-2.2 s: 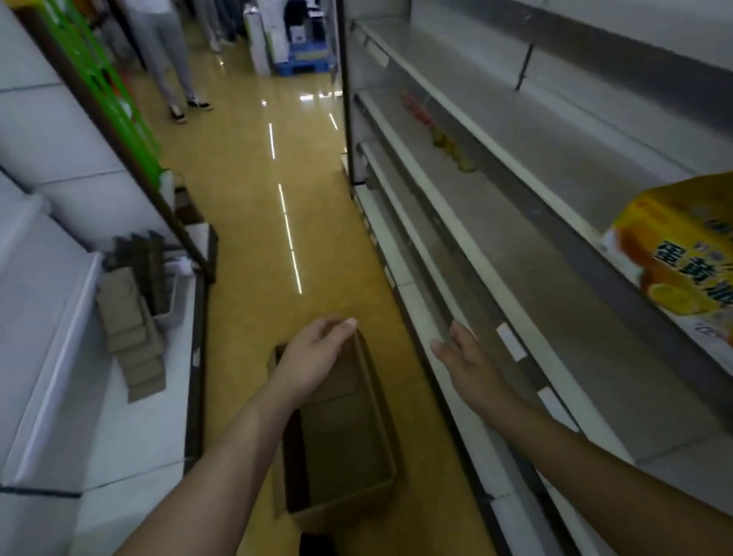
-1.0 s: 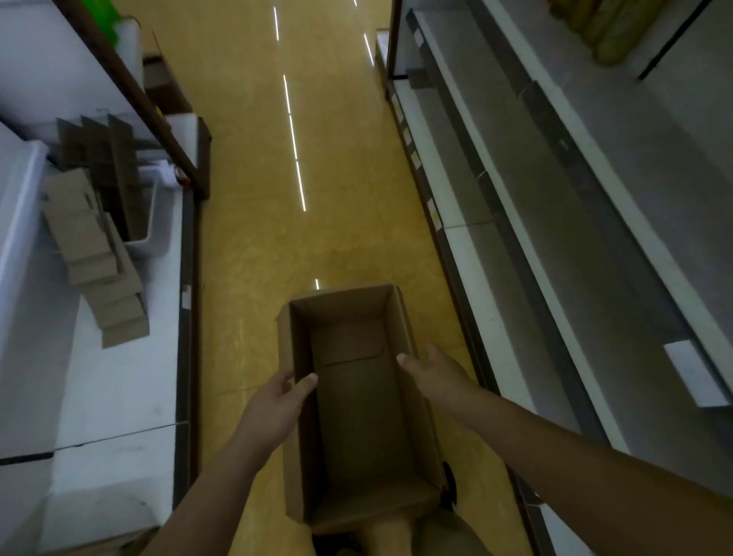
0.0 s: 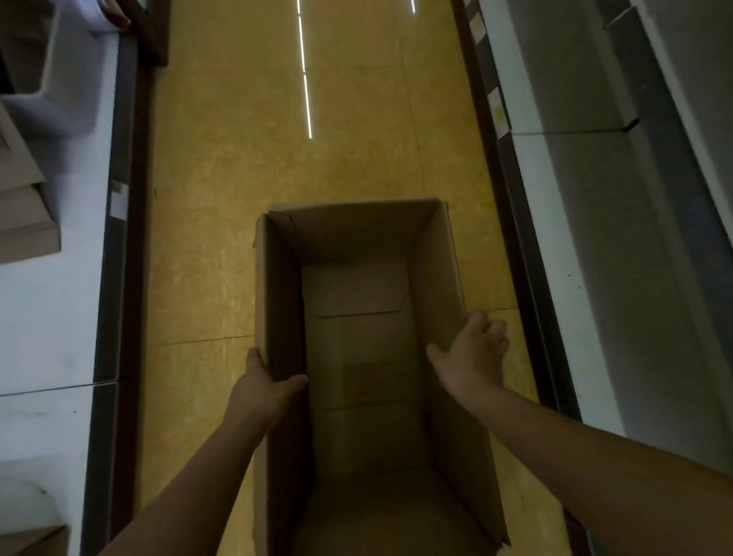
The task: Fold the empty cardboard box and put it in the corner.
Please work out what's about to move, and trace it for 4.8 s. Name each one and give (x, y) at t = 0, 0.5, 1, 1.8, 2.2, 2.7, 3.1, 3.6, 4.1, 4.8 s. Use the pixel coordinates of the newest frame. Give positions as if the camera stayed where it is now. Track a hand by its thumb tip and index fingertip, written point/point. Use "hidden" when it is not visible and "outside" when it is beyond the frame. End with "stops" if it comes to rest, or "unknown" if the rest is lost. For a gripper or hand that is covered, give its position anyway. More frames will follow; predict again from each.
open brown cardboard box: (366, 384) (368, 377) (376, 309) (373, 151) hidden hidden hidden hidden hidden hidden
left hand: (304, 377)/(263, 350) (283, 388)/(270, 339) (270, 311)/(256, 254) unknown
right hand: (430, 344)/(468, 315) (457, 360)/(462, 352) (481, 290)/(488, 291) outside unknown

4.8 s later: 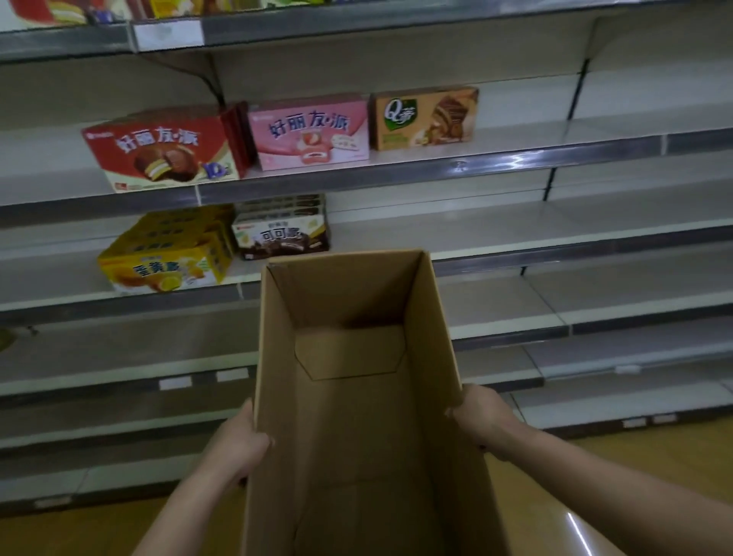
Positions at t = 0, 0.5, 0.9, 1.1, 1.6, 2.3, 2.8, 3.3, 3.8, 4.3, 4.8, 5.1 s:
open brown cardboard box: (361, 426) (436, 420) (497, 432) (528, 443) (624, 478) outside outside outside outside outside outside outside
left hand: (272, 439)/(270, 398) (351, 405)/(354, 370) (410, 389)/(414, 352) (437, 385)/(445, 348) (523, 388)/(537, 350) outside outside outside outside outside outside outside
right hand: (450, 407)/(448, 407) (541, 434)/(539, 433) (623, 485)/(628, 492) (672, 519)/(681, 525) outside outside outside outside outside outside outside outside

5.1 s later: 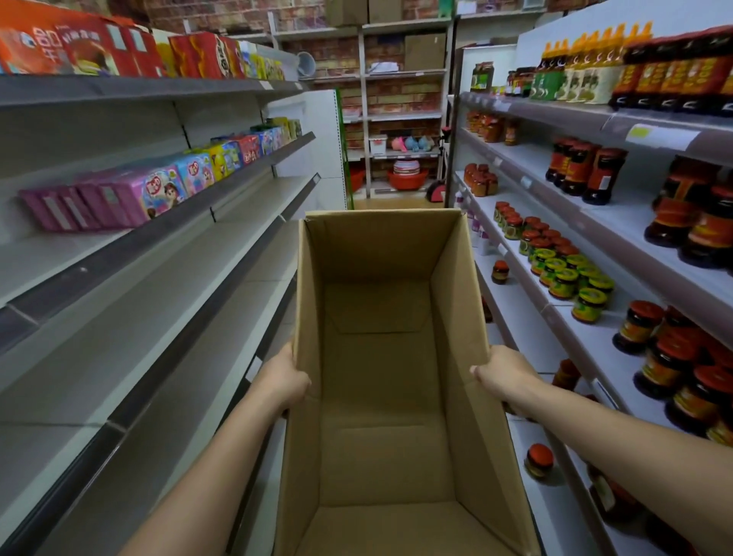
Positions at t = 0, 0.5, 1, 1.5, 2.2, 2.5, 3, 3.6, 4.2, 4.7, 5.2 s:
open brown cardboard box: (389, 378) (360, 298) (365, 269) (379, 229) (379, 207) (369, 198) (366, 189) (371, 178) (369, 172) (358, 169) (351, 169)
left hand: (302, 378)/(295, 337) (300, 297)/(295, 271) (316, 264)/(311, 243) (339, 225)/(333, 210) (346, 204)/(343, 193) (339, 195)/(336, 185) (340, 187)/(337, 179) (347, 176)/(345, 169) (347, 170)/(344, 163) (337, 168)/(335, 165) (331, 168)/(329, 164)
right hand: (472, 365)/(479, 364) (421, 290)/(428, 291) (418, 262)/(423, 264) (421, 223)/(424, 225) (413, 202)/(416, 204) (399, 194)/(401, 196) (394, 186)/(397, 188) (394, 173)/(397, 175) (390, 166)/(393, 168) (377, 164)/(379, 166) (369, 166)/(371, 167)

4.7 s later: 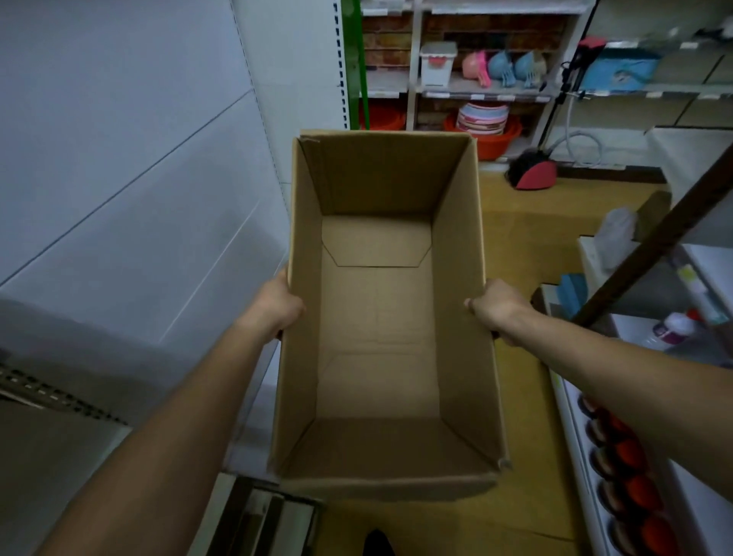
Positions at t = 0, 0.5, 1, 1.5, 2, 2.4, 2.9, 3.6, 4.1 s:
open brown cardboard box: (384, 312) (361, 275) (341, 249) (324, 272) (322, 311) (312, 328) (304, 337) stops
left hand: (295, 305)/(296, 274) (283, 272)/(282, 244) (283, 254)/(277, 232) (273, 277)/(267, 255) (273, 312)/(273, 295) (267, 324)/(265, 311) (265, 334)/(263, 321) (259, 332)/(255, 327) (252, 337)/(249, 328)
right hand: (466, 298)/(474, 300) (429, 266)/(435, 268) (397, 249)/(401, 252) (368, 273)/(371, 273) (361, 317)/(362, 317) (350, 333)/(352, 334) (343, 343)/(344, 344) (339, 342)/(343, 345) (334, 342)/(336, 346)

